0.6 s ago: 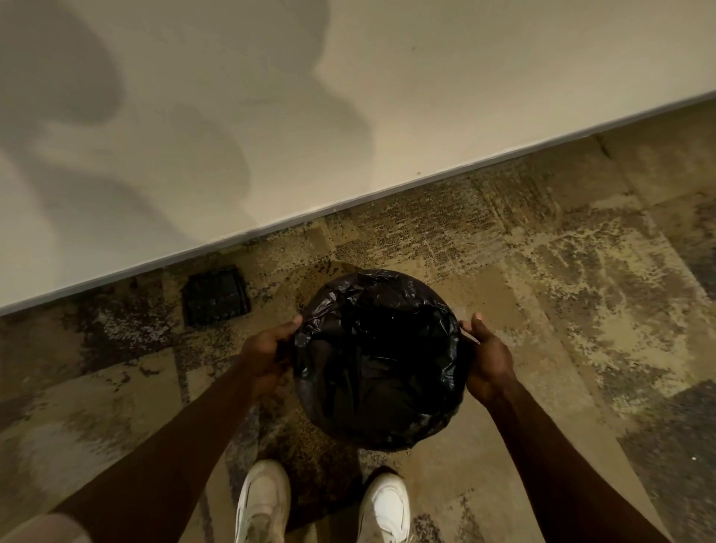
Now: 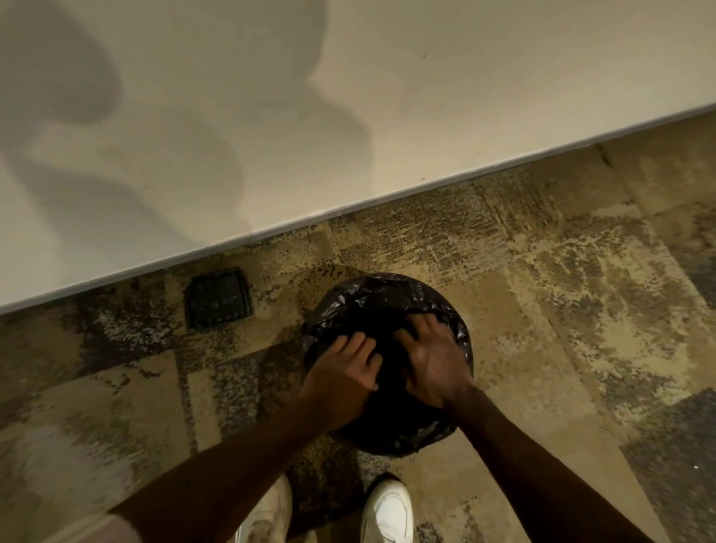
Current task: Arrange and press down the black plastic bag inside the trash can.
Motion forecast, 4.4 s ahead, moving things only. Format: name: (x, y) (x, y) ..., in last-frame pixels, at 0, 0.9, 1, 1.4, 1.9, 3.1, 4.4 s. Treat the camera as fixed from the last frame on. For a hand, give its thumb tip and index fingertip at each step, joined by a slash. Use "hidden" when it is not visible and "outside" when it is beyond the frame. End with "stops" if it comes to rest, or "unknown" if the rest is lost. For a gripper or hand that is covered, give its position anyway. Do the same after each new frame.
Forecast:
round trash can lined with black plastic bag: (387, 363) (389, 364) (393, 365) (390, 365) (390, 363) (374, 351) (286, 254)
left hand: (374, 387)/(369, 360) (370, 396)/(361, 335) (366, 397)/(353, 332) (385, 393)/(373, 351) (395, 408)/(376, 375) (294, 329)/(275, 326) (210, 266)/(203, 263)
right hand: (395, 362)/(397, 330) (388, 418)/(385, 370) (391, 425)/(395, 375) (389, 368)/(383, 347) (384, 332)/(384, 310) (449, 354)/(467, 328) (345, 239)/(355, 220)

